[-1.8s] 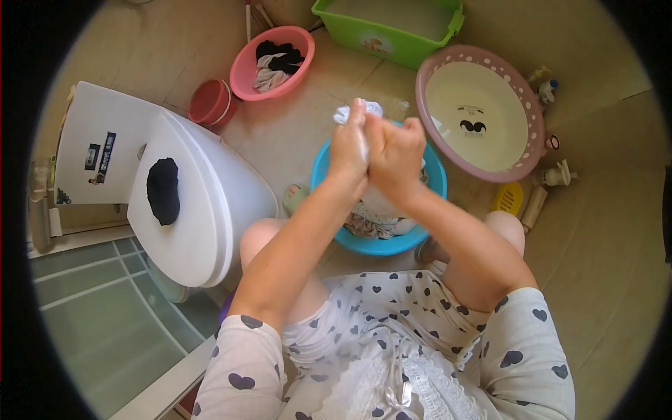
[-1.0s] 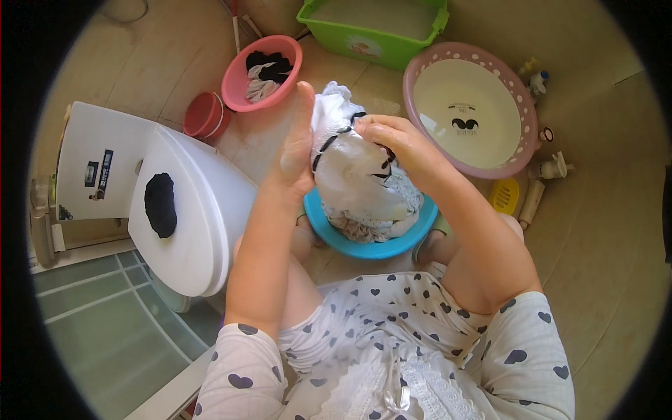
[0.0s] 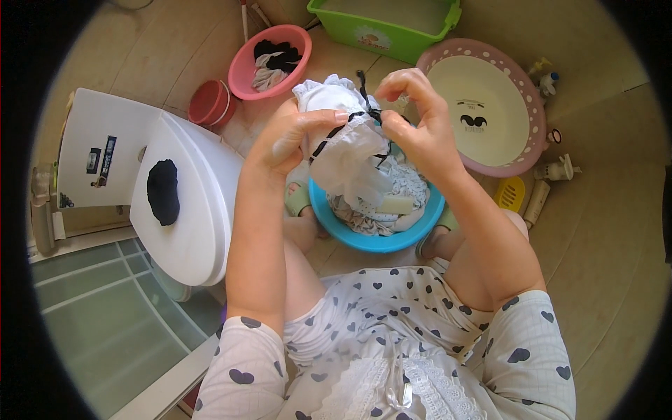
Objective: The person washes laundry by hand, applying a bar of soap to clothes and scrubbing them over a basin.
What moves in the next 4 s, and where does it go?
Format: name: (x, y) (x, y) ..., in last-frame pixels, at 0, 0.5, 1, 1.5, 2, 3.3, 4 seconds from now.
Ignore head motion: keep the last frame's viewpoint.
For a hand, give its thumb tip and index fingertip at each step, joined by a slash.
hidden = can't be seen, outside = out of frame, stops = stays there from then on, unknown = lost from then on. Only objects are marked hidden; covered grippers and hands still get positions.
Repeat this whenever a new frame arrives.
white camisole with black ribbon: (344, 145) (344, 149) (351, 154) (323, 147) (290, 127) (317, 144) (336, 137)
left hand: (344, 116)/(345, 97) (350, 117)/(352, 103) (359, 127)/(361, 115) (318, 119)/(316, 108) (274, 117)/(266, 110) (300, 137)/(305, 134) (320, 127)/(329, 121)
right hand: (386, 113)/(386, 105) (374, 131)/(374, 121) (373, 135)/(377, 133) (392, 151)/(390, 152) (399, 153)/(392, 151) (390, 149)/(385, 150) (373, 88)/(366, 101)

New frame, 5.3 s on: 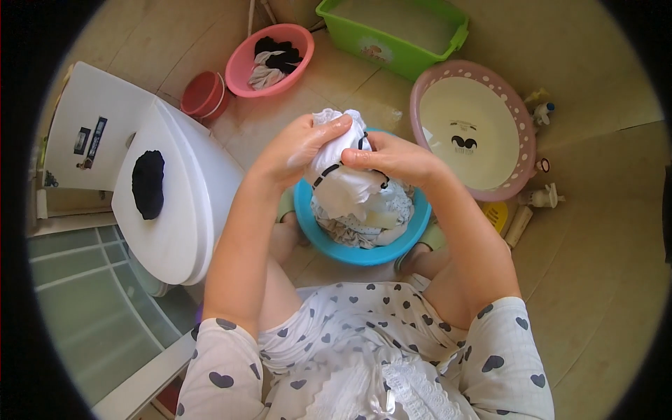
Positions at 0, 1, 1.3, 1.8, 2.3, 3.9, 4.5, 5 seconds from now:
white camisole with black ribbon: (341, 173) (360, 161) (352, 146) (359, 172) (372, 183) (357, 155) (349, 170) (363, 169)
left hand: (348, 118)/(356, 129) (346, 131)/(355, 125) (339, 104)/(359, 124) (350, 107)/(372, 129) (367, 114)/(383, 127) (349, 106)/(371, 125) (356, 108)/(375, 124) (357, 134)/(364, 133)
right hand: (345, 148)/(338, 145) (391, 118)/(374, 125) (333, 160)/(353, 165) (360, 123)/(373, 146) (371, 115)/(380, 136) (362, 118)/(363, 136) (359, 131)/(368, 147) (400, 100)/(384, 127)

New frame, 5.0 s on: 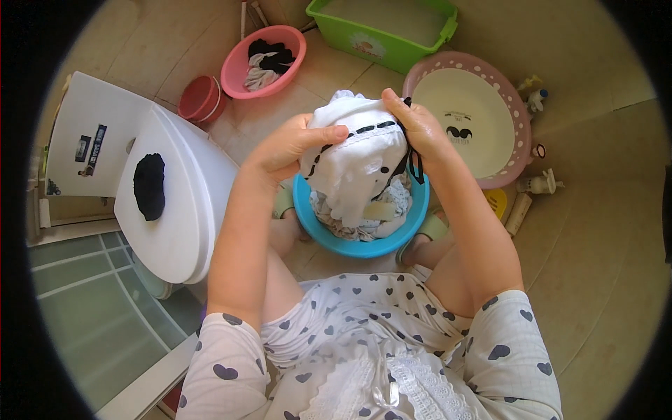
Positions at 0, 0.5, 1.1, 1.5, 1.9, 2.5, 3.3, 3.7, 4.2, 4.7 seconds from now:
white camisole with black ribbon: (355, 157) (335, 147) (363, 166) (358, 148) (340, 150) (358, 152) (367, 161) (358, 166) (359, 175) (366, 187)
left hand: (346, 123)/(355, 123) (335, 102)/(359, 118) (344, 168)/(347, 149) (328, 99)/(355, 111) (337, 105)/(352, 121) (338, 87)/(364, 102) (304, 176)/(308, 165) (293, 186)/(296, 174) (309, 185)/(312, 182) (332, 194)/(335, 193)
right hand: (388, 90)/(374, 117) (337, 135)/(354, 150) (375, 136)/(376, 137) (360, 114)/(356, 124) (326, 133)/(340, 142) (366, 112)/(375, 123) (432, 162)/(431, 131) (411, 151)/(432, 140) (433, 120)/(421, 122) (453, 129)/(387, 105)

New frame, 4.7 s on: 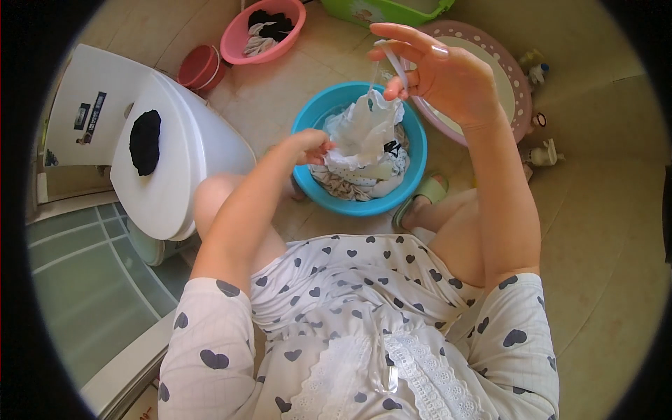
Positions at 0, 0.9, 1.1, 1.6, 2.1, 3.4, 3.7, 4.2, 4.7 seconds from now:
white camisole with black ribbon: (362, 131) (350, 111) (350, 106) (351, 123) (350, 128) (325, 132) (326, 111) (341, 105) (324, 100)
pale yellow soap bar: (373, 169) (373, 169) (373, 169) (373, 169) (373, 169) (366, 107) (350, 110) (391, 74) (363, 77)
left hand: (329, 148)/(332, 149) (278, 6)/(297, 3) outside (326, 124)/(324, 122) (321, 135)/(320, 152) (344, 119)/(361, 117) (336, 110)/(359, 106) (346, 96)/(364, 89) (352, 97)/(356, 88)
right hand: (442, 47)/(380, 35) outside outside (386, 126)/(387, 117) (381, 154)/(383, 143) (354, 105)/(380, 107) (345, 97)/(373, 95) (370, 69)/(381, 79) (353, 73)/(366, 78)

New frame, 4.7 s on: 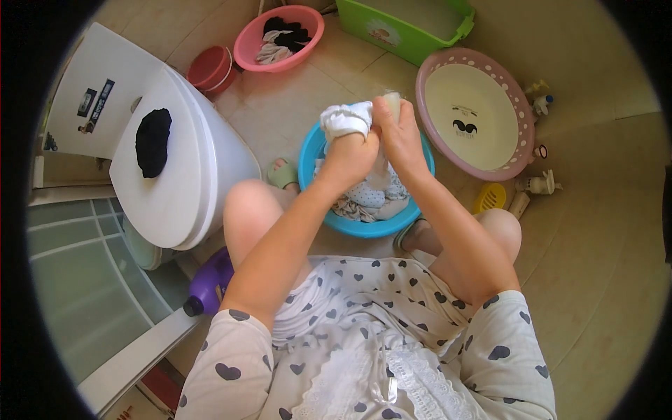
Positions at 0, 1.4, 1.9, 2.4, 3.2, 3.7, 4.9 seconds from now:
white camisole with black ribbon: (349, 124) (365, 127) (348, 127) (352, 138) (355, 141) (339, 126) (385, 121)
pale yellow soap bar: (391, 106) (402, 107) (347, 160) (409, 104) (406, 93) (342, 124) (327, 139)
left hand: (378, 125)/(381, 115) (346, 111)/(393, 138) (353, 125)/(384, 122) (374, 125)/(390, 126) (336, 110)/(350, 122) (345, 126)/(373, 124) (334, 117)/(368, 121)
right hand: (382, 101)/(390, 106) (385, 116)/(384, 99) (353, 136)/(377, 123) (383, 112)/(408, 105) (385, 105)/(383, 108) (333, 132)/(365, 115) (335, 162)/(341, 134)

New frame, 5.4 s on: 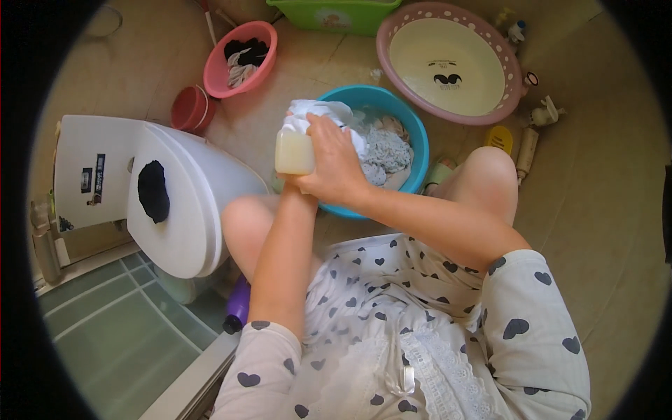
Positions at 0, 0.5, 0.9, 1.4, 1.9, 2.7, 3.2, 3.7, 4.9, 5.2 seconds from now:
white camisole with black ribbon: (326, 115) (307, 115) (322, 110) (338, 112) (328, 107) (335, 114) (326, 96) (308, 96) (346, 127) (321, 85)
pale yellow soap bar: (294, 152) (351, 106) (348, 91) (372, 80) (371, 64) (318, 84) (281, 144) (305, 125) (337, 70) (311, 111)
left hand: (295, 128)/(317, 113) (311, 105)/(320, 97) (306, 107)/(332, 96) (342, 132)/(333, 105) (337, 124)/(366, 121) (302, 101)/(325, 81) (289, 107)/(320, 86) (283, 108)/(308, 92) (316, 95)/(344, 88) (304, 91)/(338, 83)
right hand: (292, 162)/(310, 127) (329, 117)/(338, 118) (324, 101)/(348, 97) (348, 83)/(343, 99) (360, 84)/(335, 82) (304, 102)/(340, 79) (278, 159)/(295, 116) (292, 139)/(319, 109) (312, 88)/(344, 71) (294, 115)/(325, 94)

